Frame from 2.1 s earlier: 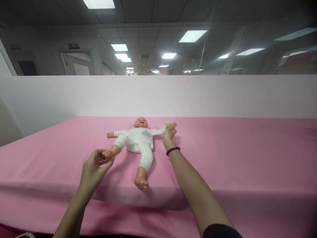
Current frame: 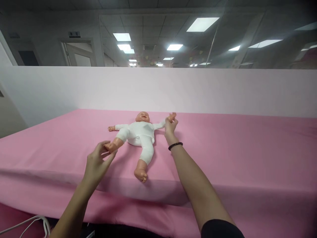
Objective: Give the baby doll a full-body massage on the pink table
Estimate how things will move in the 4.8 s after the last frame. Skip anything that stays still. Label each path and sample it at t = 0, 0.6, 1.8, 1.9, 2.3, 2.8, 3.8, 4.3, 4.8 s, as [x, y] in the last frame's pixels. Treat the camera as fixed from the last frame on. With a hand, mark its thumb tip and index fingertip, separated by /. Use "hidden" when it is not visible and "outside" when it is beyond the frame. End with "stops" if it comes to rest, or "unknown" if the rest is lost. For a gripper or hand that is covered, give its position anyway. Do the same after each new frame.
left hand: [117, 150]/[112, 144] [122, 139]/[116, 136] [113, 123]/[112, 124] [115, 120]/[114, 120] [133, 120]/[132, 117] [119, 120]/[118, 120] [117, 120]/[116, 120] [134, 130]/[135, 125] [116, 119]/[116, 119]

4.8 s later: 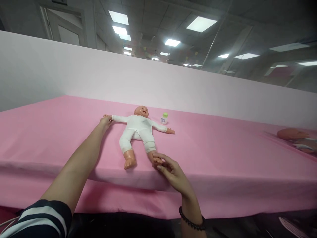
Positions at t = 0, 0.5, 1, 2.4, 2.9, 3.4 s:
left hand: [113, 111]/[112, 111] [133, 121]/[134, 117] [113, 110]/[112, 110] [118, 111]/[117, 109] [130, 118]/[130, 114] [119, 112]/[117, 109]
right hand: [158, 163]/[153, 154] [142, 132]/[136, 126] [157, 161]/[151, 150] [155, 163]/[155, 156] [142, 142]/[140, 138] [156, 160]/[156, 161]

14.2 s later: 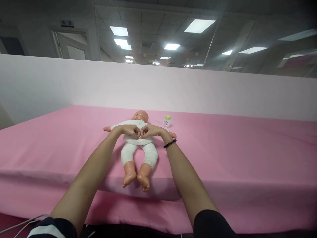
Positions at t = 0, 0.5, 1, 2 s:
right hand: [139, 132]/[141, 132] [139, 132]/[140, 132] [138, 134]/[140, 134] [138, 126]/[139, 124]

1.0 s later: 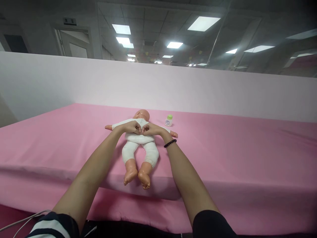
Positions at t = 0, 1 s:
right hand: [139, 133]/[141, 133] [139, 125]/[141, 123]

